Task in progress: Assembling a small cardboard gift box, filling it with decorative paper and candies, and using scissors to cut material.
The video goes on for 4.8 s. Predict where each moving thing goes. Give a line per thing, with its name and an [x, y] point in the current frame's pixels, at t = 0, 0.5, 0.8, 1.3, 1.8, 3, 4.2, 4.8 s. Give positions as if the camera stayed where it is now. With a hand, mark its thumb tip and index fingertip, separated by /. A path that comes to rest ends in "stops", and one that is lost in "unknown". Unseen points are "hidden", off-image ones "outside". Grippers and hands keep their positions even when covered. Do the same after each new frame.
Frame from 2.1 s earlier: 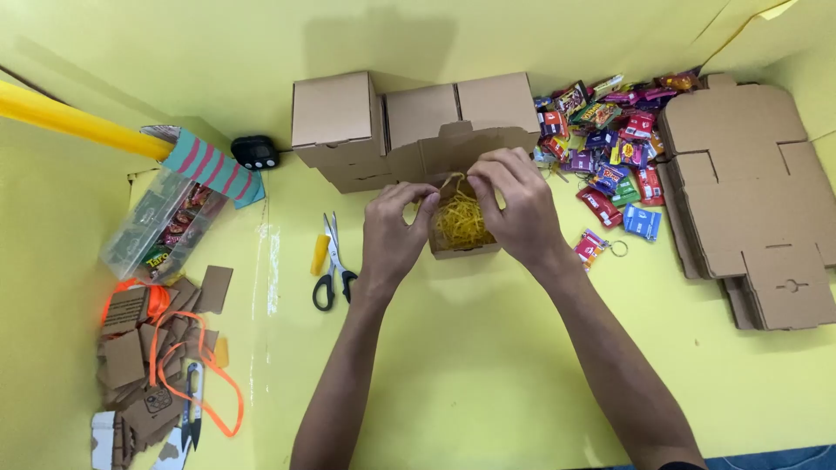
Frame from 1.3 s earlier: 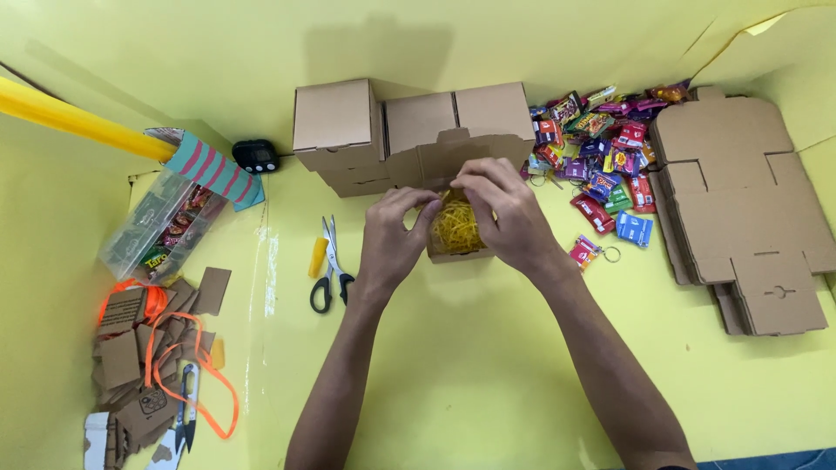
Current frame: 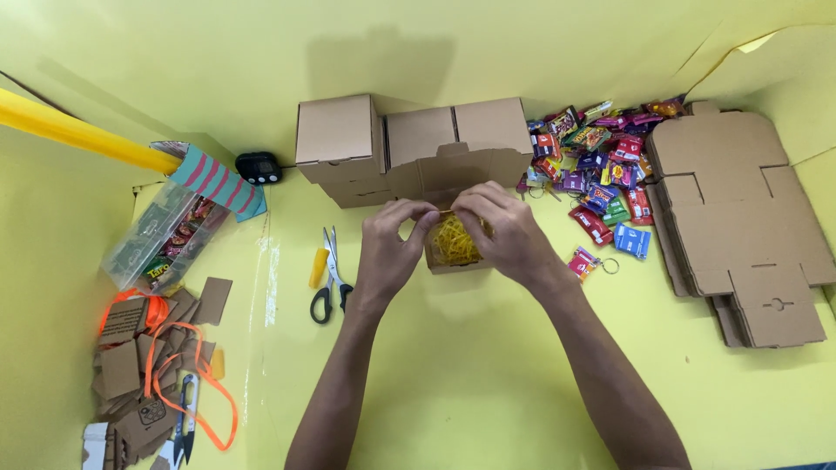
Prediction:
small cardboard gift box: [457, 240] [457, 240] [457, 240] [459, 235] [459, 223] [463, 219] [459, 225] [459, 229]
left hand: [436, 212]/[439, 213] [424, 218]/[426, 218] [432, 220]/[433, 217] [445, 212]/[404, 202] [462, 218]/[426, 188] [453, 232]/[422, 191] stops
right hand: [456, 209]/[449, 206] [471, 212]/[463, 214] [467, 227]/[461, 229] [478, 221]/[498, 210] [467, 214]/[492, 193] [469, 220]/[490, 180] [463, 240]/[487, 188] [465, 241]/[487, 188]

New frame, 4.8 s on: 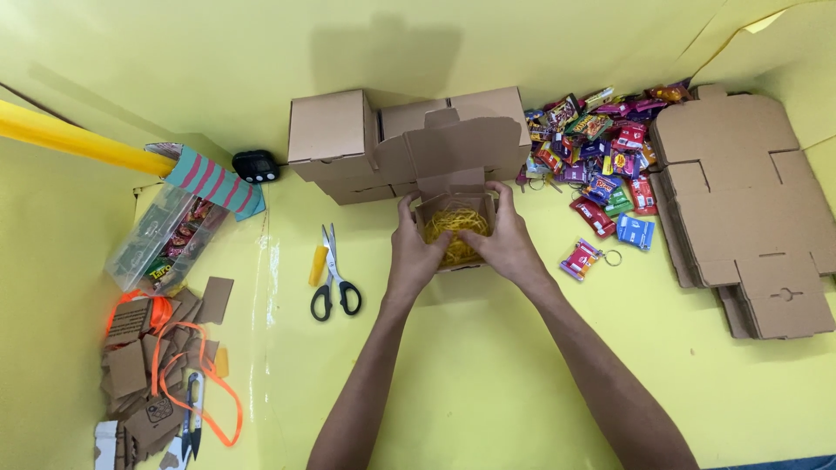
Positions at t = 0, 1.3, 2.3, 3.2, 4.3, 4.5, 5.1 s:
yellow shredded paper: [457, 235] [452, 254] stops
purple candy packet: hidden hidden [586, 127] [442, 235] [423, 227] [436, 232] [440, 229]
left hand: [446, 235]/[419, 189] [439, 255]/[418, 211] [454, 219]/[462, 207] [429, 218]/[432, 208] [407, 232]/[405, 215] [422, 225]/[424, 202] [527, 207]/[535, 179]
right hand: [462, 239]/[484, 184] [540, 179]/[532, 173] [591, 140]/[593, 123] [442, 216]/[435, 209] [445, 224]/[441, 220] [447, 213]/[447, 205] [567, 165]/[559, 152]

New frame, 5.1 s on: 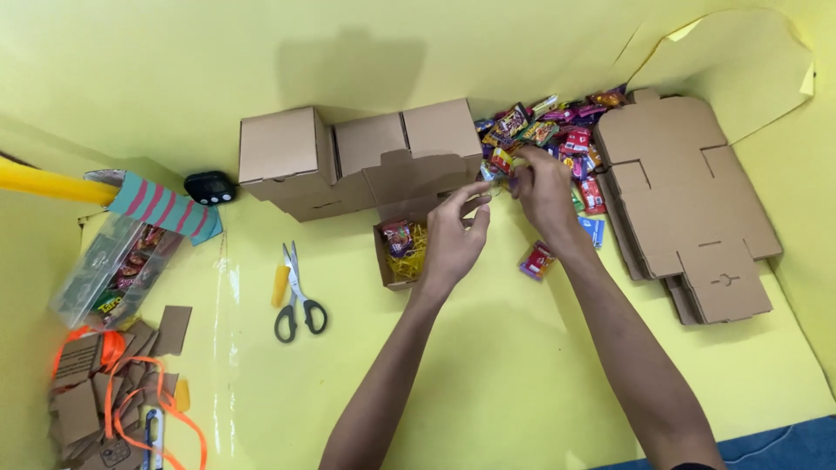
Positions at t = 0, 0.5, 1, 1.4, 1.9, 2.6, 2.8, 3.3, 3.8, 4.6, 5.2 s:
red and yellow candy packet: [503, 161] [505, 152] [497, 160] [440, 183] [395, 239] [427, 234] [421, 231] [420, 236] hidden hidden [433, 236]
green and blue candy packet: hidden hidden hidden hidden hidden hidden hidden hidden hidden [519, 141] [453, 181]
left hand: [484, 210]/[489, 183] [493, 206]/[500, 185] [492, 185]/[487, 170] [436, 205]/[430, 192] [385, 231]/[390, 225] [386, 230]/[382, 213] [385, 241]/[384, 228] [391, 238]/[393, 224] [445, 225]/[451, 211] [458, 214]/[470, 207] [436, 202]/[442, 186]
right hand: [520, 168]/[511, 156] [506, 166]/[519, 129] [511, 171]/[508, 148] [446, 202]/[451, 183] [389, 241]/[389, 213] [429, 220]/[424, 217] [426, 223]/[420, 221] [425, 225]/[427, 229] [510, 166]/[504, 164] [514, 146]/[514, 141] [461, 196]/[465, 166]

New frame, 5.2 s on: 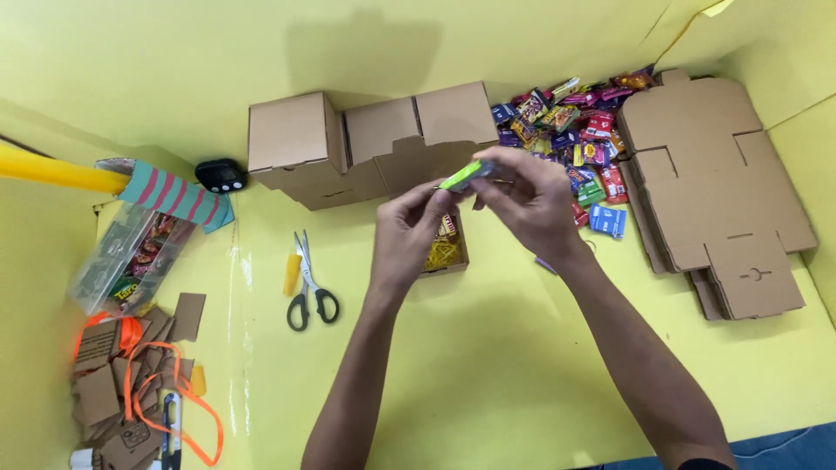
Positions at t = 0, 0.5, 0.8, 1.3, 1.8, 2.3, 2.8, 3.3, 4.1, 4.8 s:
green and blue candy packet: [466, 175] [399, 235] [404, 253] [408, 259] [408, 259] [408, 259] [408, 259] [408, 259] [415, 264] [420, 257]
orange candy packet: [525, 131] [525, 131] [525, 131] [525, 131] [535, 125] [546, 120] [429, 195] [429, 257] [442, 265] [444, 259]
left hand: [448, 192]/[454, 175] [409, 246]/[407, 207] [371, 229]/[376, 206] [389, 227]/[402, 218] [475, 218]/[487, 209] [454, 215]/[467, 207] [418, 211]/[419, 196] [368, 232]/[370, 227] [392, 220]/[397, 211] [363, 222]/[381, 213]
right hand: [475, 187]/[479, 155] [425, 237]/[421, 213] [435, 254]/[428, 240] [427, 232]/[426, 230] [519, 141]/[515, 117] [554, 109]/[553, 106] [446, 204]/[441, 190] [438, 252]/[430, 245] [479, 196]/[476, 194] [496, 197]/[478, 187]

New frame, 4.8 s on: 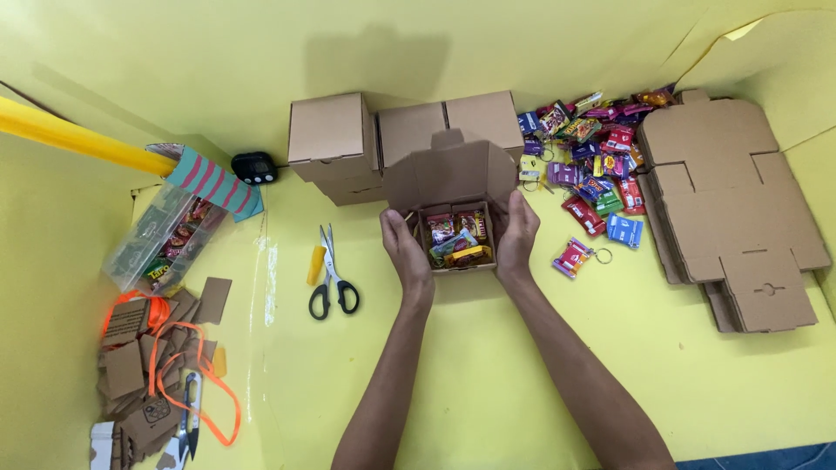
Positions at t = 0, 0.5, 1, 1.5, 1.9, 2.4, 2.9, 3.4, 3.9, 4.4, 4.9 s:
small cardboard gift box: [457, 231] [465, 224] [466, 232] [467, 233] [464, 222] [457, 209] [456, 199] [451, 196] [452, 194] [458, 183] [464, 175]
purple candy packet: [440, 227] [447, 219] [451, 221] [449, 225] [449, 218] [438, 209] [436, 202] [429, 199] hidden hidden hidden
red and yellow candy packet: [472, 225] [480, 216] [478, 217] [477, 222] [475, 216] [471, 202] [464, 195] [462, 190] hidden hidden hidden
green and blue candy packet: [452, 244] [462, 238] [463, 244] [472, 244] [459, 238] [453, 228] [448, 217] [445, 210] [426, 213] hidden hidden
orange candy packet: [468, 255] [475, 249] [478, 259] [481, 262] [475, 252] [474, 241] [468, 234] [465, 231] [465, 225] hidden hidden
left hand: [391, 216]/[408, 208] [419, 201]/[429, 198] [445, 212]/[429, 203] [463, 236]/[434, 200] [437, 200]/[414, 187] [395, 209]/[402, 186] [417, 196]/[402, 175] [400, 196]/[409, 168] [397, 195]/[404, 166] [409, 195]/[400, 152] [456, 212]/[411, 150]
right hand: [520, 197]/[503, 188] [509, 197]/[512, 169] [481, 215]/[481, 184] [475, 216]/[480, 191] [493, 193]/[516, 162] [522, 184]/[492, 174] [515, 173]/[486, 172] [511, 166]/[477, 148] [516, 165]/[479, 159] [544, 163]/[484, 144] [522, 177]/[491, 152]

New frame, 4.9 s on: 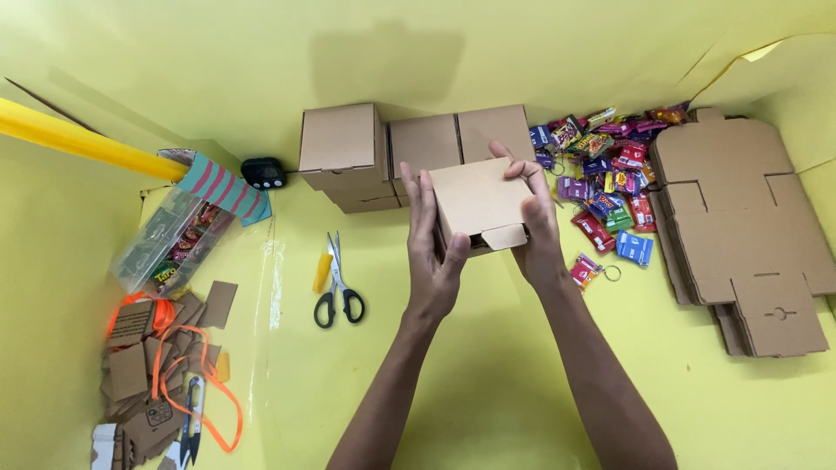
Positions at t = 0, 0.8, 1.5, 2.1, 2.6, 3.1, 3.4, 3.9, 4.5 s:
left hand: [468, 237]/[423, 170] [425, 236]/[419, 167] [430, 226]/[432, 174] [448, 221]/[429, 174] [446, 229]/[427, 174] [450, 229]/[436, 177] [471, 231]/[438, 176] [480, 238]/[431, 173] [459, 227]/[398, 165]
right hand: [537, 204]/[505, 174] [476, 226]/[487, 173] [469, 229]/[484, 166] [468, 226]/[479, 176] [474, 220]/[483, 187] [501, 222]/[505, 159] [485, 219]/[521, 159] [480, 225]/[521, 161] [487, 192]/[515, 151]

